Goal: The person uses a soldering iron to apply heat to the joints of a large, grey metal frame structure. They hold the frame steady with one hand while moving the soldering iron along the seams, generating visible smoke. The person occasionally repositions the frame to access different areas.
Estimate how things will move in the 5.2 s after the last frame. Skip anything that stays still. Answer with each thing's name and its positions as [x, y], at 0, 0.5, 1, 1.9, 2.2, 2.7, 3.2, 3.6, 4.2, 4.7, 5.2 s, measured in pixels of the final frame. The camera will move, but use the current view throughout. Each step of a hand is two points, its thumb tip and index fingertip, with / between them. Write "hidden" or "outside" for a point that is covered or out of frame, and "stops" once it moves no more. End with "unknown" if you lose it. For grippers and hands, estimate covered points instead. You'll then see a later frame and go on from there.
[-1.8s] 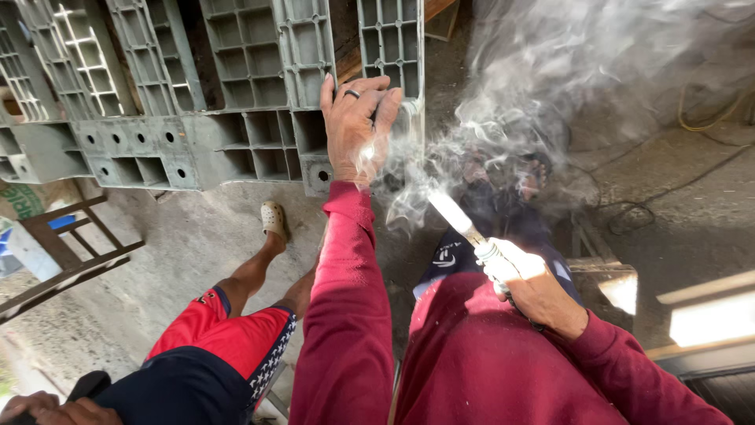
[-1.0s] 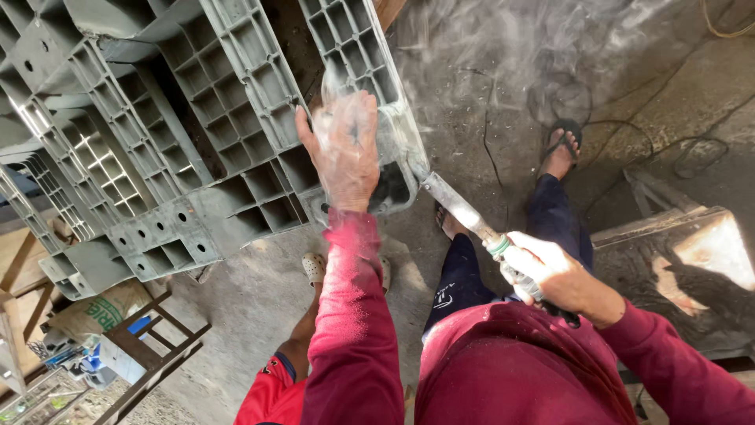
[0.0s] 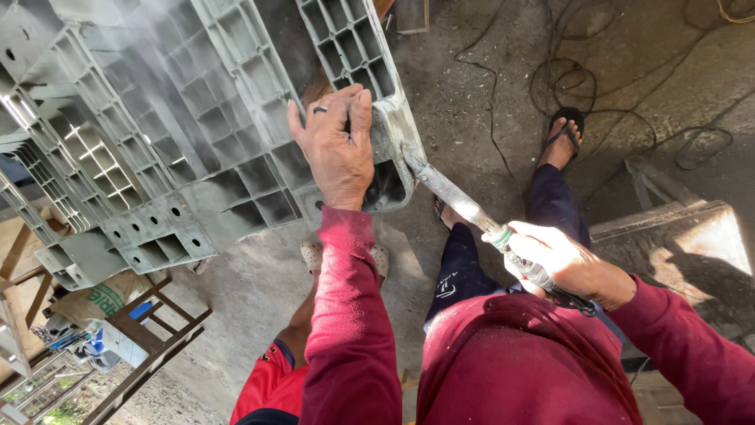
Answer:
soldering iron with green and black handle: [498, 236] [508, 236] [493, 236] [496, 237] [500, 236] [504, 233] [504, 229] [503, 235] [497, 237] [509, 207] [505, 225]
left hand: [369, 97]/[365, 100] [369, 99]/[365, 108] [370, 97]/[365, 100] [368, 95]/[366, 93] [368, 97]/[367, 99] [367, 96]/[367, 100] [368, 96]/[368, 100] [369, 97]/[367, 97] [367, 96]/[367, 96] [357, 99]/[356, 97] [349, 101]/[348, 95]
right hand: [512, 242]/[504, 259] [522, 244]/[514, 258] [509, 244]/[497, 255] [520, 263]/[510, 248] [521, 266]/[504, 255] [520, 255]/[500, 252] [521, 238]/[506, 247] [517, 242]/[496, 247] [517, 254]/[496, 249] [547, 244]/[519, 214] [531, 262]/[511, 240]

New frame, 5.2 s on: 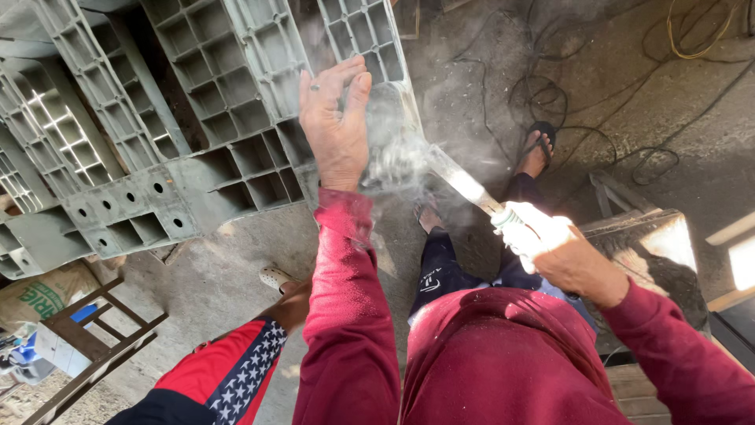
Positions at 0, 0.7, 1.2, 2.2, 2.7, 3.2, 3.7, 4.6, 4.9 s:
soldering iron with green and black handle: [500, 215] [501, 241] [500, 252] [508, 234] [508, 228] [505, 225] [503, 226] [498, 223] [498, 221]
left hand: [366, 77]/[364, 72] [380, 77]/[374, 79] [381, 141]/[358, 114] [390, 135]/[359, 105] stops
right hand: [523, 251]/[505, 229] [512, 248]/[503, 260] [513, 267]/[501, 270] [529, 265]/[526, 257] [526, 252]/[525, 260] [528, 246]/[513, 239] [536, 276]/[537, 274] [523, 251]/[503, 225] [521, 250]/[502, 229]

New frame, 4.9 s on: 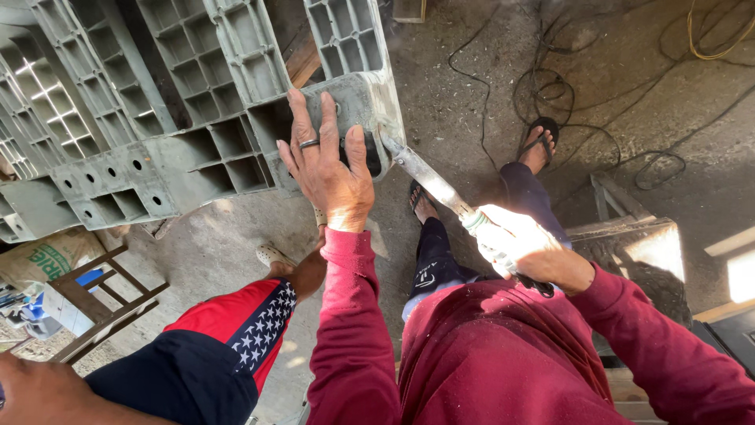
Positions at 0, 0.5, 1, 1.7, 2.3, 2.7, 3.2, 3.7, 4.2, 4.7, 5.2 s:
soldering iron with green and black handle: [473, 220] [471, 231] [469, 227] [451, 249] [437, 253] [437, 255] [459, 243] [475, 227] [478, 225] [474, 223] [470, 235]
right hand: [494, 250]/[476, 228] [482, 248]/[476, 254] [477, 236]/[464, 241] [456, 260]/[445, 261] [440, 262]/[428, 262] [441, 263]/[430, 267] [463, 252]/[456, 262] [484, 237]/[472, 234] [499, 256]/[492, 247] [488, 251]/[474, 229] [480, 247]/[474, 256]

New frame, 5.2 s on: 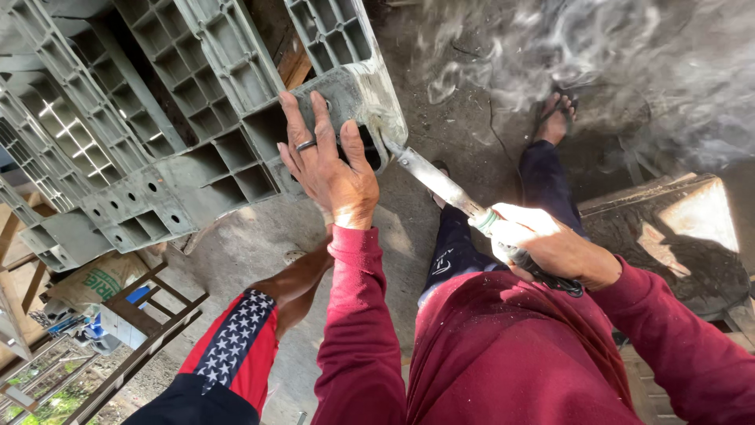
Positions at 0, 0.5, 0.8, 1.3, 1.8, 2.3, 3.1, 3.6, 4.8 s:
soldering iron with green and black handle: [484, 220] [480, 226] [472, 242] [480, 229] [476, 208] [480, 207] [494, 185] [491, 209] [481, 210]
left hand: [350, 122]/[319, 97] [349, 122]/[318, 96] [349, 122]/[318, 96] [350, 122]/[319, 96] [350, 124]/[319, 98] [345, 125]/[318, 96] [331, 136]/[313, 107] stops
right hand: [495, 232]/[491, 241] [493, 243]/[486, 250] [481, 254]/[468, 256] [490, 240]/[478, 244] [491, 210]/[474, 218] [496, 227]/[477, 211] [530, 218]/[500, 202] [510, 239]/[495, 232] [493, 216]/[478, 222]

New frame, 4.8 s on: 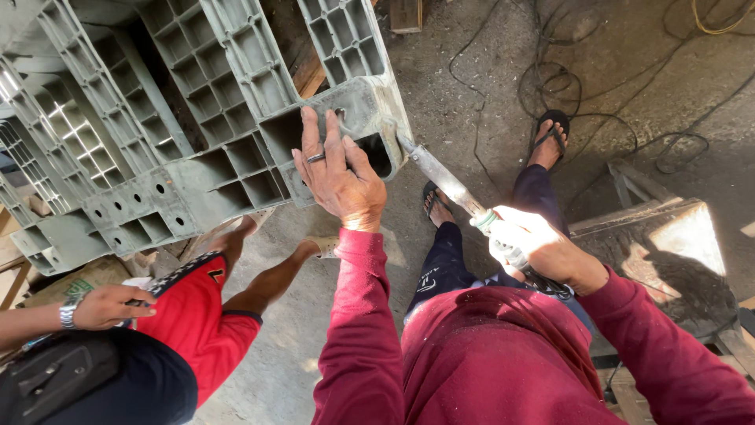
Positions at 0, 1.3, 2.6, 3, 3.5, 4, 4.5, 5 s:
soldering iron with green and black handle: [485, 221] [486, 216] [482, 215] [489, 213] [486, 223] [486, 219] [504, 181] [495, 245]
left hand: [346, 141]/[333, 114] [347, 141]/[332, 113] [347, 141]/[333, 112] [347, 140]/[333, 112] [347, 140]/[332, 112] [344, 143]/[332, 115] [326, 160]/[299, 132] [295, 152]/[284, 129]
right hand: [496, 227]/[481, 233] [504, 241]/[486, 222] [494, 229]/[480, 226] [499, 235]/[485, 230] [498, 230]/[488, 239] [493, 225]/[479, 228] [552, 214]/[516, 193] [515, 252]/[487, 273]

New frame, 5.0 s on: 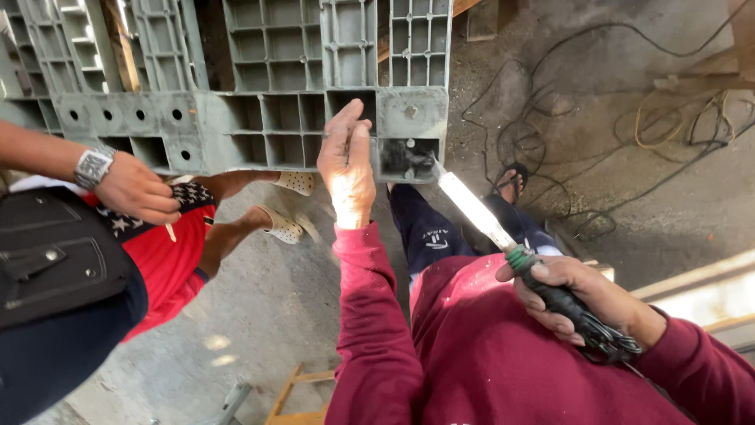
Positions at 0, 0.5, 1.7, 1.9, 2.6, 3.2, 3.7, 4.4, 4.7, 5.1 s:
soldering iron with green and black handle: [519, 257] [427, 260] [435, 249] [448, 249] [477, 248] [415, 254] [387, 245] [367, 220] [365, 223] [370, 215]
left hand: [360, 128]/[357, 104] [421, 77]/[432, 59] [426, 70]/[436, 46] [425, 67]/[432, 43] [424, 64]/[429, 39] [429, 67]/[434, 46] [428, 72]/[433, 60] [429, 85]/[425, 84] stops
right hand: [539, 267]/[502, 279] [452, 280]/[408, 267] [450, 268]/[418, 262] [471, 264]/[432, 261] [506, 261]/[462, 266] [436, 269]/[394, 267] [398, 263]/[364, 252] [354, 237]/[340, 221] [355, 240]/[337, 224] [361, 231]/[342, 214]

